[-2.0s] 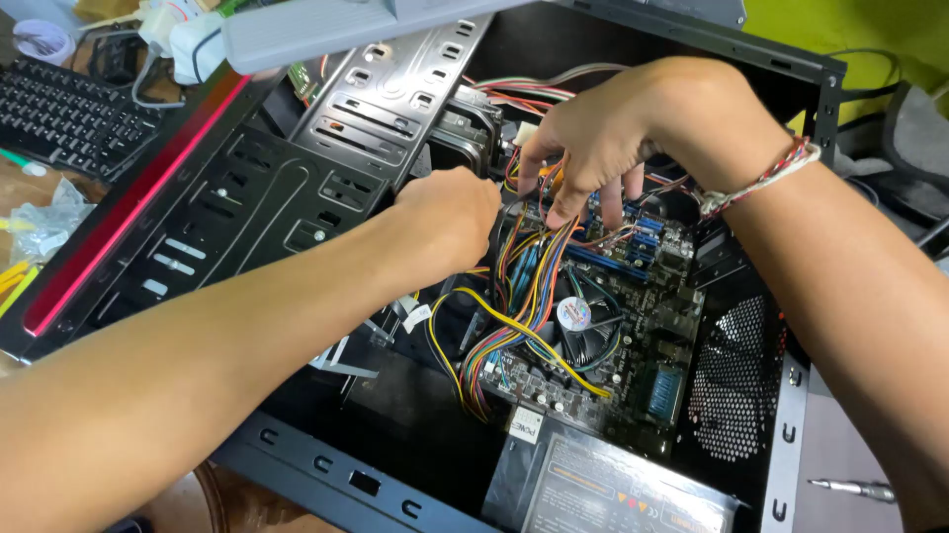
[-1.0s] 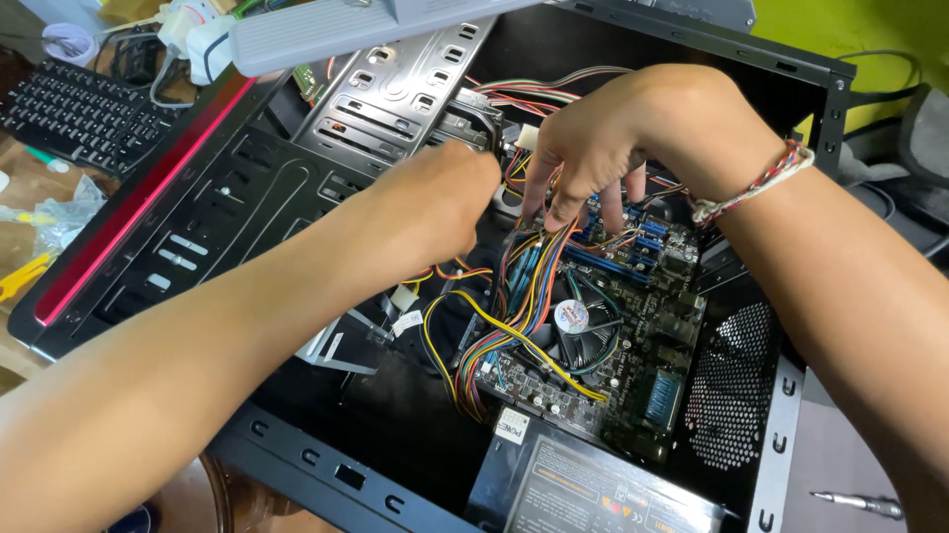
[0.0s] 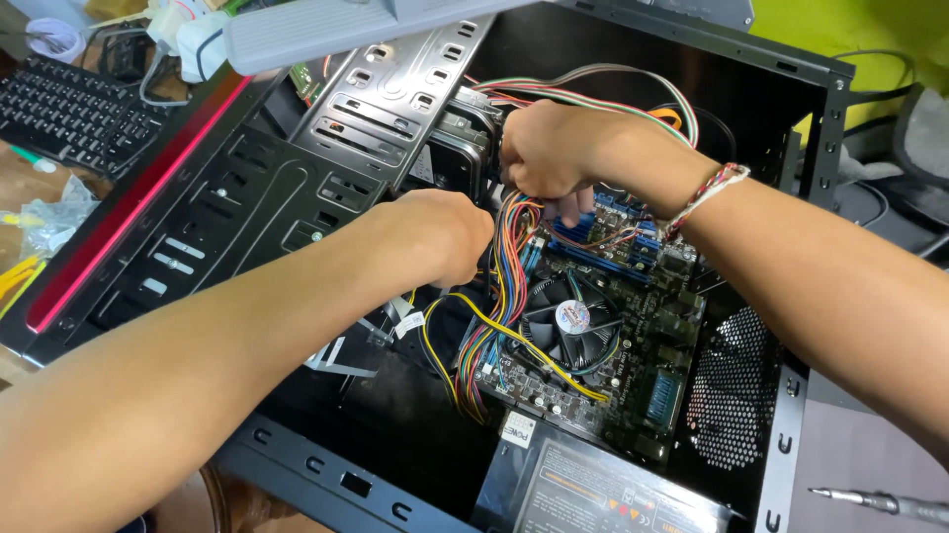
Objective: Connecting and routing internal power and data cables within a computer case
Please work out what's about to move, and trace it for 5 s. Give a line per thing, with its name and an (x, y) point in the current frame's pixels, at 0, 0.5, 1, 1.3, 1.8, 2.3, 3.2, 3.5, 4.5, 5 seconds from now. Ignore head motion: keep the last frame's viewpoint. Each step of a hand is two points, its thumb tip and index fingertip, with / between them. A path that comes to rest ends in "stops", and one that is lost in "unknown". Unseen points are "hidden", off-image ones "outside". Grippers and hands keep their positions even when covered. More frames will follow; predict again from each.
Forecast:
drive power cable with black and white connectors: (500, 192) (494, 194) (512, 171) (518, 167) (517, 170) (408, 280) (517, 170) stops
left hand: (460, 262)/(461, 251) (456, 259)/(461, 242) (432, 253)/(435, 258) (450, 254)/(447, 249) (451, 258)/(433, 261) (456, 265)/(433, 261) (448, 270)/(452, 261) (453, 267)/(443, 262) (457, 260)/(441, 255) (454, 259)/(437, 256)
right hand: (535, 171)/(541, 203) (524, 168)/(535, 198) (510, 137)/(466, 134) (522, 148)/(461, 134) (543, 226)/(464, 138) (522, 183)/(473, 134) (527, 187)/(469, 137) (527, 185)/(468, 136) (526, 162)/(475, 138) (510, 123)/(464, 93)

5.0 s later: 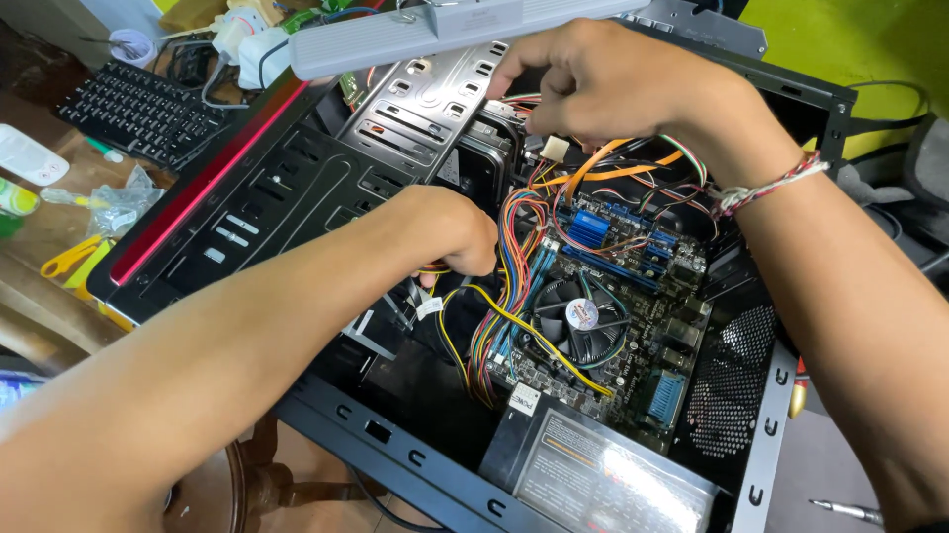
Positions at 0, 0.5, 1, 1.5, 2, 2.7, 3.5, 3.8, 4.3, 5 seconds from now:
drive power cable with black and white connectors: (543, 172) (528, 170) (526, 169) (529, 175) (525, 191) (540, 209) (535, 206) (520, 227) (528, 229) (521, 199)
thick multicolored power wire bundle: (515, 269) (515, 269) (515, 269) (515, 269) (515, 269) (515, 269) (516, 312) (539, 246) (528, 280) (528, 280)
left hand: (477, 251)/(460, 250) (461, 244)/(460, 252) (469, 245)/(465, 247) (462, 247)/(470, 248) (474, 248)/(513, 190) (509, 269)/(563, 203) (534, 274)/(526, 294) (525, 313)/(536, 298) (463, 271)/(459, 258) (455, 284)/(487, 268)
right hand: (534, 129)/(496, 102) outside/(623, 75) outside/(643, 123) (533, 182)/(567, 201) (527, 189)/(574, 206) (528, 200)/(572, 191) (536, 184)/(562, 176) (522, 194)/(530, 209) (539, 206)/(558, 212) (549, 194)/(569, 198)

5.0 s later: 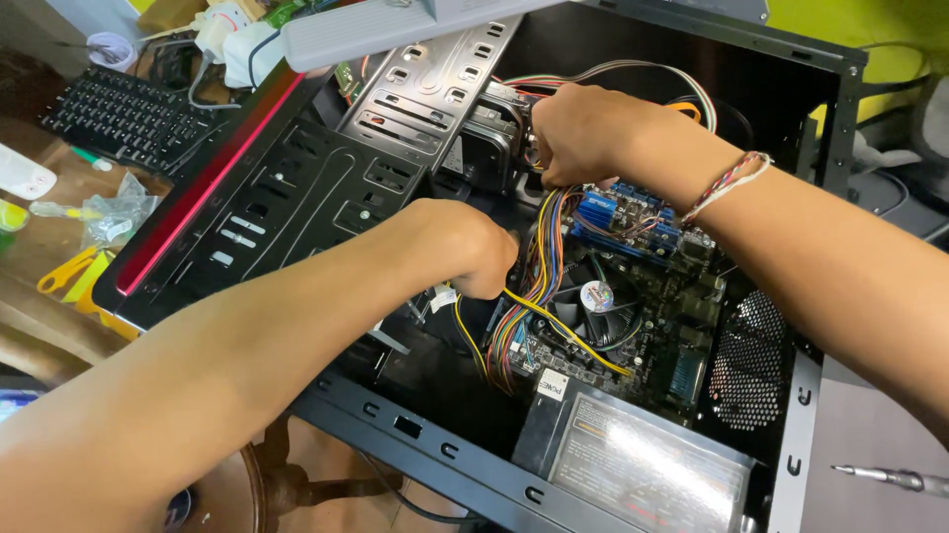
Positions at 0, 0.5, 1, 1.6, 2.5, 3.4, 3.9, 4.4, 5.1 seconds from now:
drive power cable with black and white connectors: (534, 181) (538, 174) (541, 173) (554, 152) (557, 156) (551, 144) (532, 142) stops
left hand: (472, 270)/(501, 253) (483, 259)/(524, 178) (498, 215)/(503, 201) (532, 186)/(510, 206) (552, 186)/(504, 245) (499, 236)/(486, 224) (492, 241)/(485, 228) stops
right hand: (561, 174)/(583, 176) (561, 182)/(593, 180) (556, 171)/(565, 189) (568, 85)/(558, 95) (543, 125)/(571, 118) (546, 100)/(552, 117) (580, 119)/(565, 95) (595, 114)/(557, 132) (577, 150)/(592, 149)

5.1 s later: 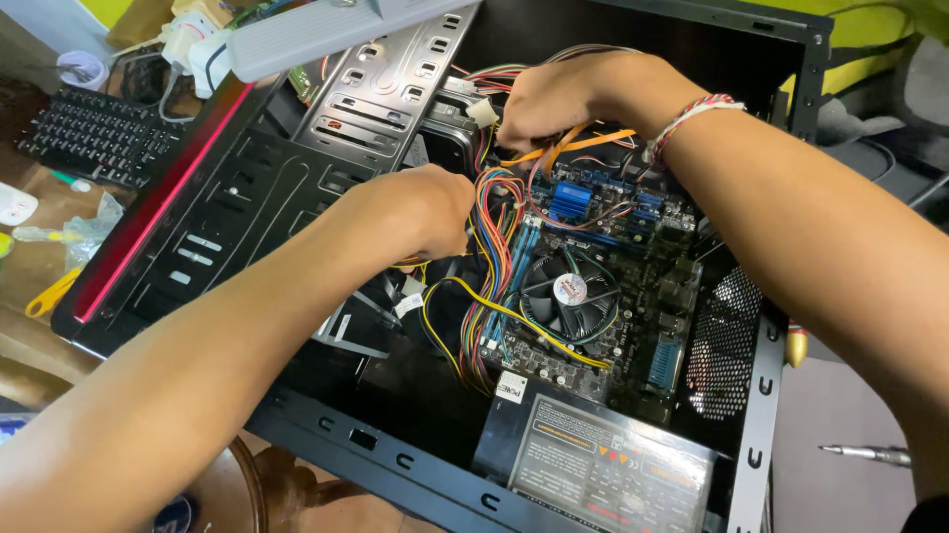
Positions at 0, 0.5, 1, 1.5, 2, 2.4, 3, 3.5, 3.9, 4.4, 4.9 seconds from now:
left hand: (451, 239)/(445, 225) (447, 233)/(447, 227) (497, 208)/(473, 214) (502, 223)/(472, 227) (500, 220)/(468, 222) (498, 218)/(466, 221) (497, 217)/(464, 225) (496, 219)/(465, 225) (494, 217)/(463, 229) (495, 218)/(461, 229) (504, 229)/(479, 214)
right hand: (526, 143)/(542, 141) (532, 147)/(537, 134) (524, 145)/(528, 163) (509, 160)/(526, 167) (510, 165)/(529, 158) (505, 163)/(519, 159) (520, 159)/(525, 154) (514, 158)/(529, 139) (521, 151)/(529, 134) (518, 156)/(522, 149) (519, 157)/(529, 146)

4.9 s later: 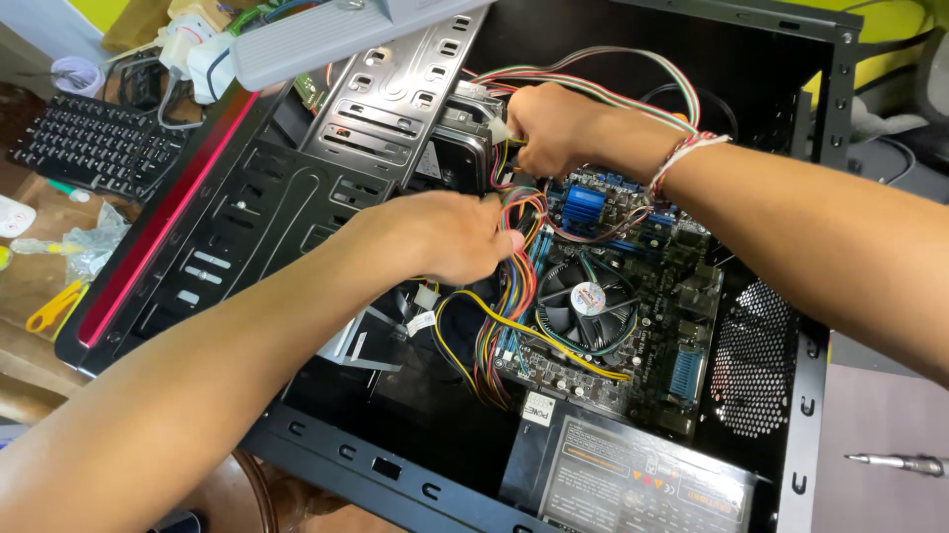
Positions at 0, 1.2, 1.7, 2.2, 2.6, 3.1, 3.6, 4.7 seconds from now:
drive power cable with black and white connectors: (500, 160) (499, 157) (497, 158) (502, 154) (513, 141) (525, 134) (526, 129) (537, 135)
thick multicolored power wire bundle: (519, 272) (518, 251) (518, 250) (518, 247) (516, 242) (515, 266) stops
left hand: (523, 236)/(494, 219) (559, 276)/(502, 178) (559, 272)/(503, 178) (556, 268)/(497, 180) (551, 272)/(515, 179) (555, 250)/(495, 209) (553, 249)/(453, 253) (549, 257)/(475, 238)
right hand: (533, 159)/(543, 147) (538, 156)/(542, 164) (531, 150)/(538, 158) (536, 151)/(532, 155) (526, 142)/(498, 91) (545, 95)/(533, 81) (538, 81)/(543, 112) (563, 99)/(547, 131)

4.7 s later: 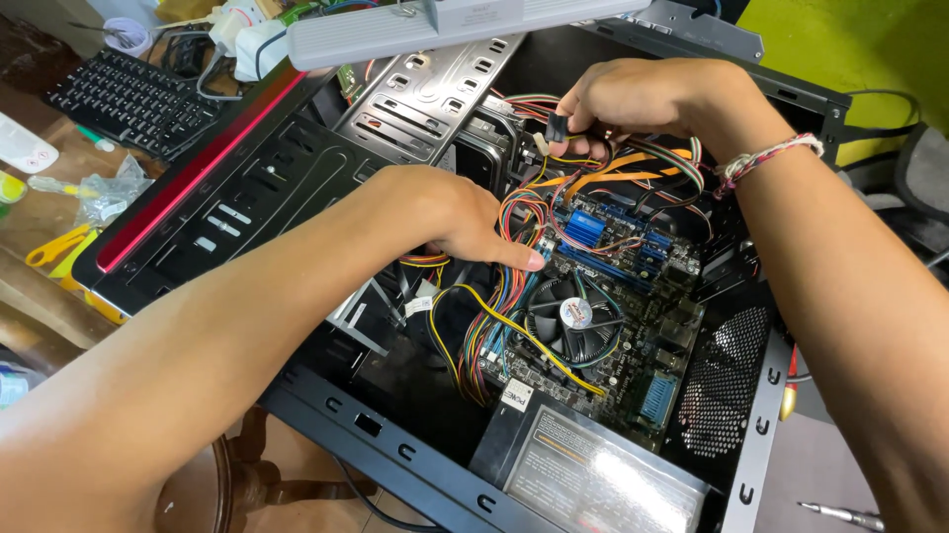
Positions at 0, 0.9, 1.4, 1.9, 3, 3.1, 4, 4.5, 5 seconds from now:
drive power cable with black and white connectors: (552, 158) (551, 162) (550, 162) (549, 155) (532, 172) (532, 175) (535, 175) stops
thick multicolored power wire bundle: (512, 278) (511, 278) (510, 277) (510, 279) (527, 246) (534, 246) stops
left hand: (546, 266)/(480, 242) (547, 269)/(479, 238) (546, 269)/(485, 234) (545, 270)/(488, 233) (555, 276)/(501, 232) (560, 280)/(504, 234) stops
right hand: (580, 131)/(561, 157) (581, 147)/(563, 168) (582, 147)/(561, 166) (559, 110)/(565, 135) (563, 152)/(581, 143) (553, 162)/(565, 170) (551, 167)/(545, 165) (556, 163)/(554, 170) (544, 179)/(558, 168)

